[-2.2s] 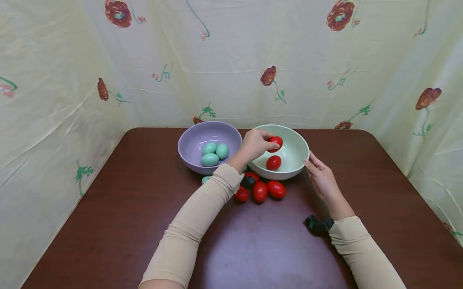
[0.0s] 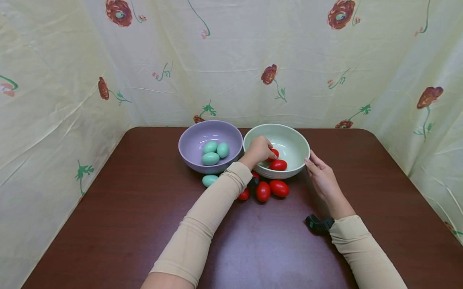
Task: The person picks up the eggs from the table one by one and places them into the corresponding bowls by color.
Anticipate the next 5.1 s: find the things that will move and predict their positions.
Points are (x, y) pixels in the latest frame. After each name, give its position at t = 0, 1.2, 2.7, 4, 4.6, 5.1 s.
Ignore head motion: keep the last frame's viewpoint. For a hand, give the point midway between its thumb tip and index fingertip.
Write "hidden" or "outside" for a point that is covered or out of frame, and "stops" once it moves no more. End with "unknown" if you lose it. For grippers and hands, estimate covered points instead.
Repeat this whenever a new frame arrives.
left hand: (274, 154) (256, 151) (246, 185) (246, 191) (247, 194) (247, 195)

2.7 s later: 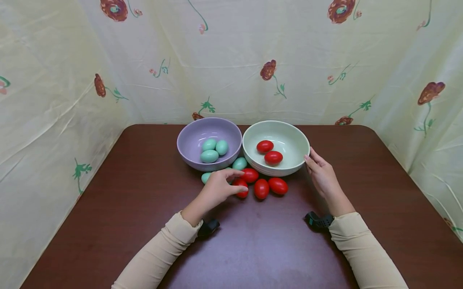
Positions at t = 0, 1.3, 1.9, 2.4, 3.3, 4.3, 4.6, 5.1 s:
red egg: (241, 189) (243, 191) (243, 193) (243, 194) (250, 176) (264, 152) (263, 153) (267, 155)
left hand: (245, 183) (245, 189) (246, 192) (246, 193) (253, 175) (267, 150) (267, 150) (269, 154)

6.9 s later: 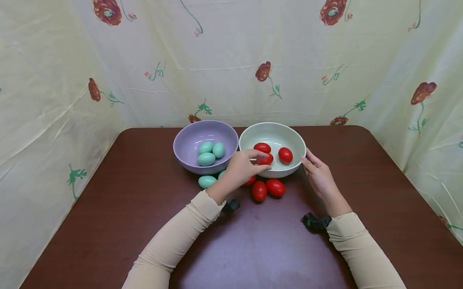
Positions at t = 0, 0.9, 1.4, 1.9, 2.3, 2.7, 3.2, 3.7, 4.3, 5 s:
red egg: (259, 191) (259, 191) (259, 191) (260, 190) (260, 190) (260, 190) (260, 191) (260, 191) (260, 189) (267, 172)
left hand: (269, 162) (263, 185) (263, 187) (263, 188) (263, 189) (262, 189) (263, 190) (263, 191) (262, 189) (269, 171)

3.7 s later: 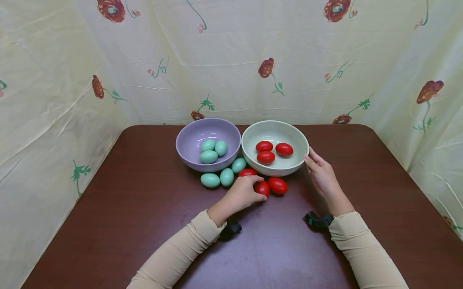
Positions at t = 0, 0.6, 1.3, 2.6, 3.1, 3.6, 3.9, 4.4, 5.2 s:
red egg: (262, 189) (262, 188) (269, 171) (283, 149) (287, 153) (287, 157) (286, 158) stops
left hand: (265, 189) (265, 187) (272, 170) (287, 148) (290, 151) (291, 155) (289, 157) stops

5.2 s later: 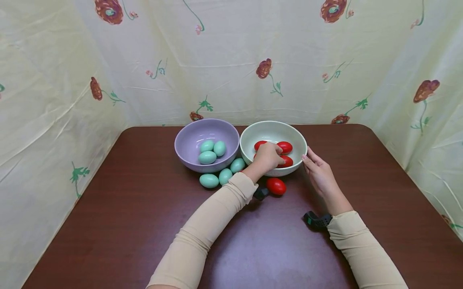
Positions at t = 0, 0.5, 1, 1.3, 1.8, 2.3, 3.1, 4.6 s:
left hand: (284, 157) (287, 159) (288, 183) (288, 188) (286, 186) (284, 185) (281, 185) (276, 189)

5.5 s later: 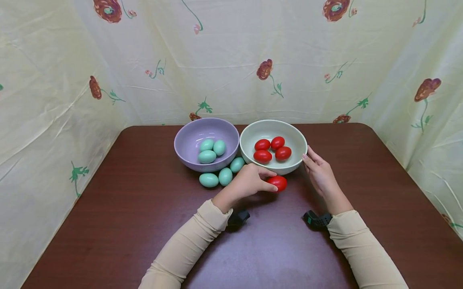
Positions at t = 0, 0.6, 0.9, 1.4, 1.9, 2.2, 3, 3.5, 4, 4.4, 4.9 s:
red egg: (276, 184) (275, 170) (274, 162) (275, 155) (278, 154) (277, 155) (274, 158) (275, 159) stops
left hand: (277, 183) (274, 168) (275, 161) (276, 154) (279, 152) (278, 153) (277, 156) (276, 157) (276, 159) (275, 159) (273, 152)

